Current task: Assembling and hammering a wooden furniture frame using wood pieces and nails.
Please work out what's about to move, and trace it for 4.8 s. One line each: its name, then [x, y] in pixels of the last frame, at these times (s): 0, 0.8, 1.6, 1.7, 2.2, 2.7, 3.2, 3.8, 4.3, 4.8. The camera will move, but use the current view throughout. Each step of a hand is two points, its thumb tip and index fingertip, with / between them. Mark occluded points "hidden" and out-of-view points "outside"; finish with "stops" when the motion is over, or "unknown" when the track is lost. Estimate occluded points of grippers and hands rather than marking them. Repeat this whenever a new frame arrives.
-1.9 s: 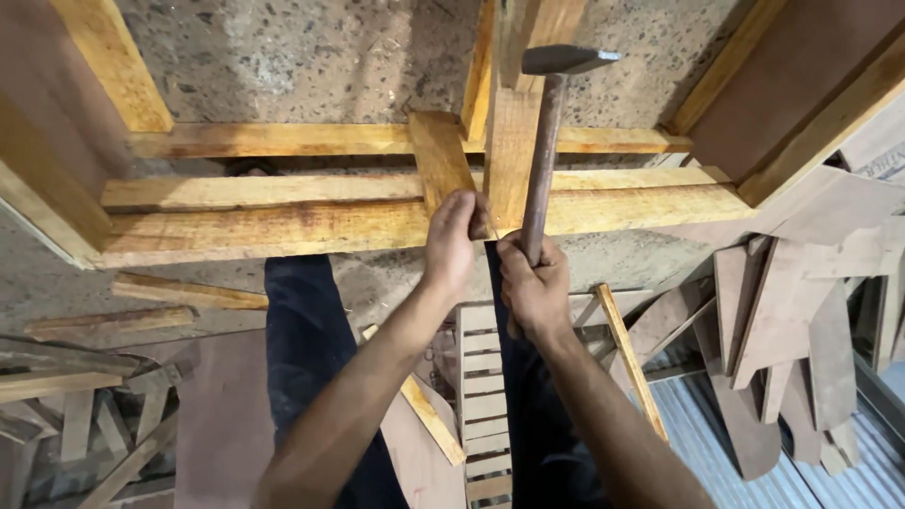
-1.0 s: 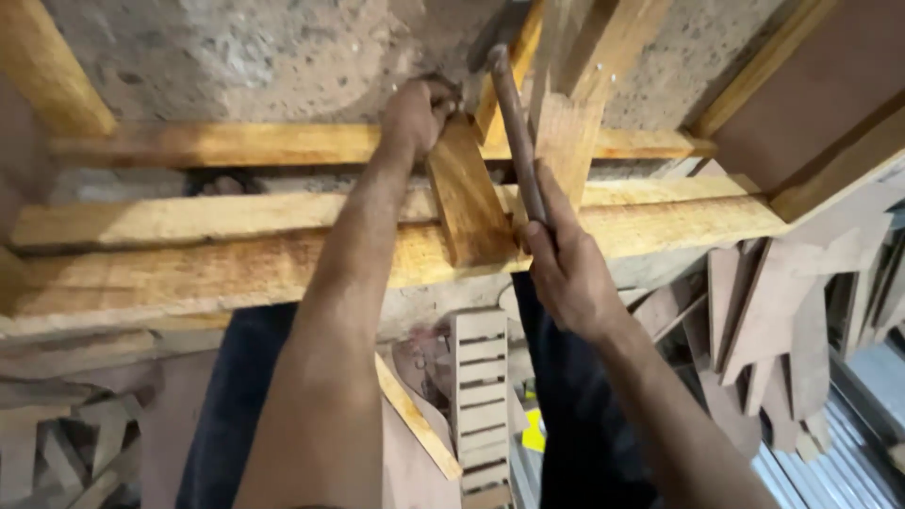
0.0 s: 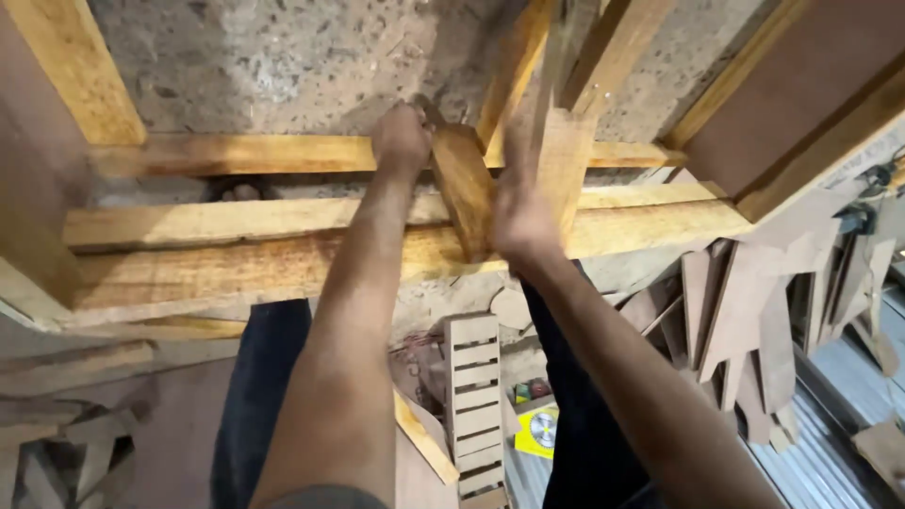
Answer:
hammer with wooden handle: [537, 113] [519, 121] [526, 85] [532, 90] [539, 101] [535, 103] [499, 137] [488, 154] [552, 79] [474, 149]
handful of nails: [424, 113] [424, 124] [468, 116] [472, 119] [462, 129] [452, 115] hidden hidden hidden hidden
left hand: [428, 126]/[421, 123] [430, 87]/[432, 84] [466, 106]/[483, 89] [461, 92]/[483, 93] [455, 96]/[479, 93] [483, 117]/[487, 110] [432, 127]/[429, 118] [434, 130]/[431, 123] [385, 144]/[384, 146] [382, 117]/[383, 116]
right hand: [502, 184]/[503, 135] [511, 155]/[507, 110] [486, 135]/[486, 130] [490, 138]/[490, 128] [488, 135]/[495, 140] [497, 126]/[501, 136] [511, 194]/[509, 142] [516, 178]/[513, 130] [544, 132]/[558, 81] [498, 181]/[493, 159]

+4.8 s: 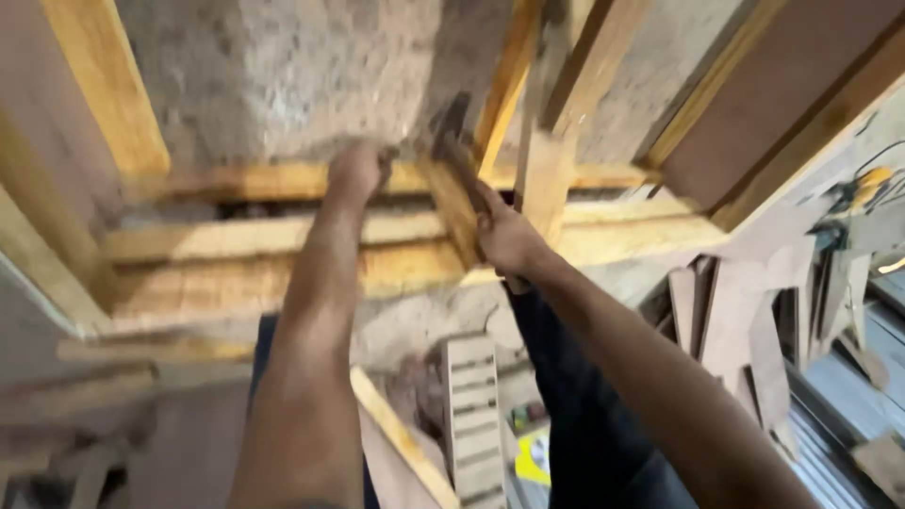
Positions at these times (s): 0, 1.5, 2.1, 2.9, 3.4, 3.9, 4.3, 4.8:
hammer with wooden handle: [472, 184] [513, 403] [484, 434] [440, 327] [422, 332] [363, 343] [428, 324] [332, 229]
left hand: [386, 161]/[388, 161] [459, 396]/[465, 392] [487, 459]/[485, 451] [462, 212]/[452, 210] [463, 207]/[451, 206] [496, 195]/[489, 184] [499, 201]/[492, 191] [492, 190]/[488, 174]
right hand: [496, 211]/[491, 192] [485, 486]/[476, 474] [478, 464]/[457, 468] [437, 351]/[440, 350] [419, 346]/[415, 349] [386, 322]/[394, 328] [410, 340]/[417, 334] [372, 193]/[364, 188]

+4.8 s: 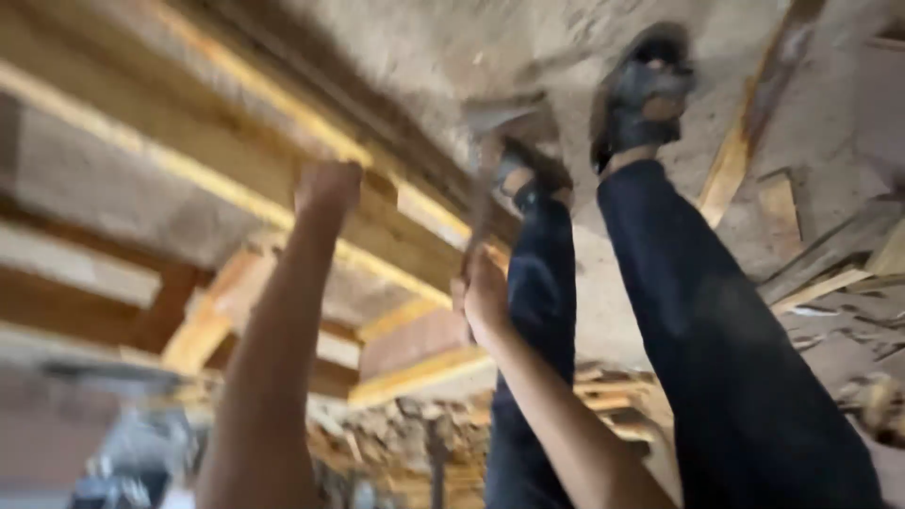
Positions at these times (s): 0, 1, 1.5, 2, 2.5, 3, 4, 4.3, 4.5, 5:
hammer with wooden handle: [481, 219] [508, 219] [440, 294] [302, 332] [294, 295] [311, 298] [333, 276] [336, 281] [247, 323] [342, 312]
left hand: [356, 169]/[354, 171] [458, 231]/[470, 222] [470, 274]/[469, 262] [392, 316]/[388, 302] [367, 237]/[370, 230] [369, 221]/[370, 215] [404, 262]/[408, 257] [405, 268]/[413, 264] [407, 265]/[415, 261] [414, 266]/[422, 262]
right hand: [431, 250]/[427, 269] [493, 272]/[502, 281] [484, 339]/[493, 342] [374, 363]/[383, 363] [300, 327]/[310, 319] [293, 309]/[308, 313] [309, 288]/[321, 277] [313, 293]/[325, 279] [263, 339]/[278, 316] [336, 339]/[351, 317]

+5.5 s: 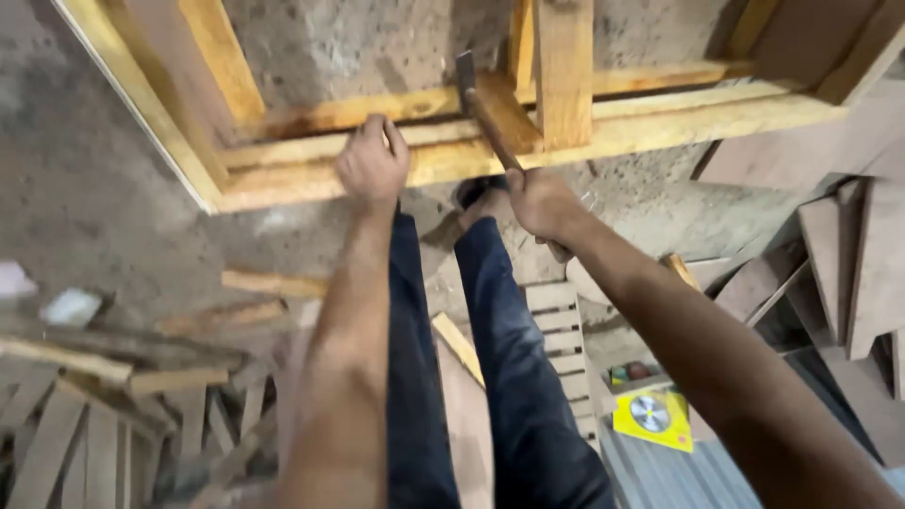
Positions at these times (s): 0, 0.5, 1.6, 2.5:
hammer with wooden handle: [499, 146] [517, 136] [428, 245] [436, 151]
left hand: [390, 119]/[385, 117] [376, 114]/[368, 110] [488, 45]/[475, 56] [486, 80]/[453, 79]
right hand: [522, 147]/[531, 150] [502, 202]/[495, 199] [425, 260]/[400, 260] [434, 159]/[412, 155]

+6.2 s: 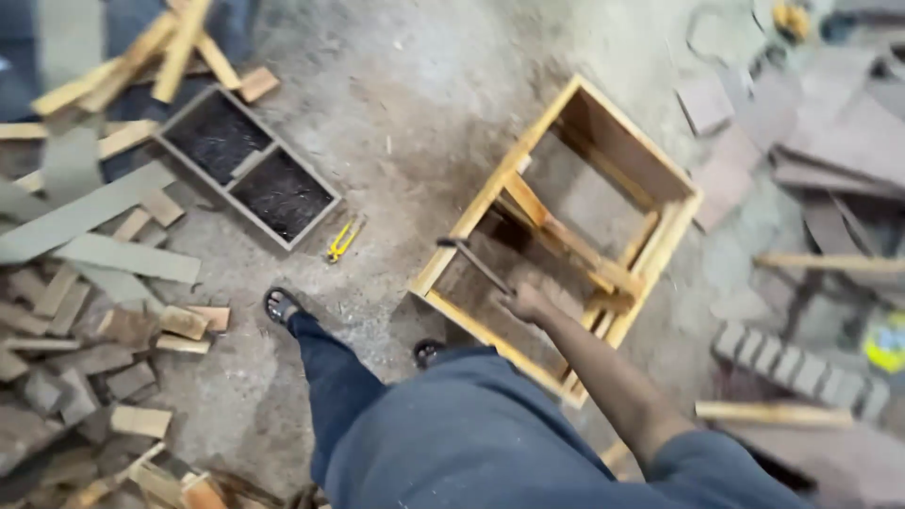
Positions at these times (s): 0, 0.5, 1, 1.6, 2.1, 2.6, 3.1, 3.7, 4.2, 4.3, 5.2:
hammer with wooden handle: [482, 267] [439, 315] [391, 182] [338, 98] [333, 84] stops
pair of long wooden slats: [120, 64] [120, 64] [120, 64] [120, 64] [139, 88] [140, 93] [139, 90] [226, 104] [469, 127] [515, 139] [599, 184]
pair of narrow wooden slats: [191, 42] [191, 42] [191, 42] [191, 42] [201, 59] [250, 73] [260, 53] [271, 68] [492, 112] [534, 131] [559, 128]
right hand: [498, 297]/[507, 299] [425, 310]/[432, 311] [373, 168]/[380, 179] [332, 76]/[337, 79] [191, 56]/[211, 61] [234, 69]/[252, 61] [244, 54]/[259, 50] [250, 73]/[256, 90] [479, 100]/[477, 108] [499, 124]/[500, 134] outside

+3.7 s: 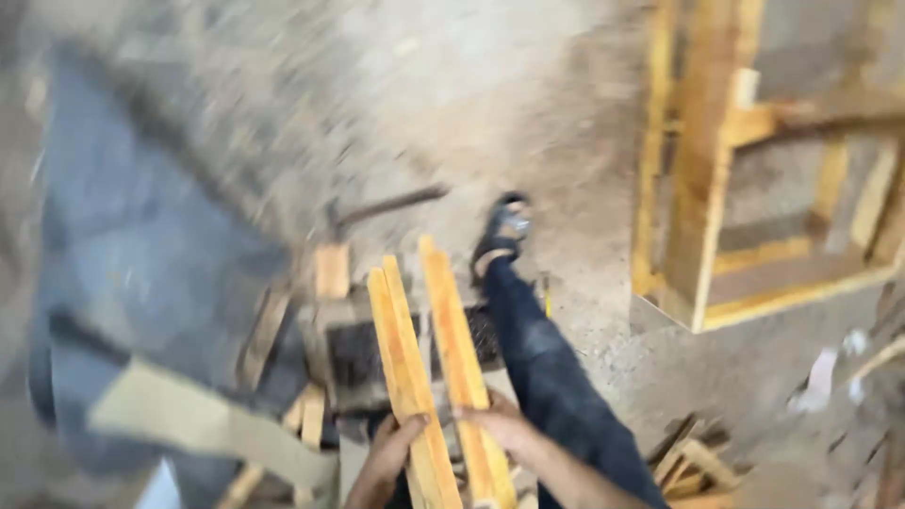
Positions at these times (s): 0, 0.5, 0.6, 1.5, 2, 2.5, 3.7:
pair of long wooden slats: [409, 389] [668, 147] [727, 88] [879, 27] stops
pair of narrow wooden slats: [461, 375] [781, 164] [830, 105] [845, 42] stops
left hand: [423, 417]/[421, 409] [762, 143]/[722, 147] [801, 86]/[755, 87] [236, 29]/outside outside [558, 5]/[517, 11] outside
right hand: [459, 409]/[460, 394] [776, 187]/[745, 175] [807, 178]/[787, 170] [375, 323]/[365, 349] [340, 376]/[336, 361] [389, 360]/[409, 336] outside

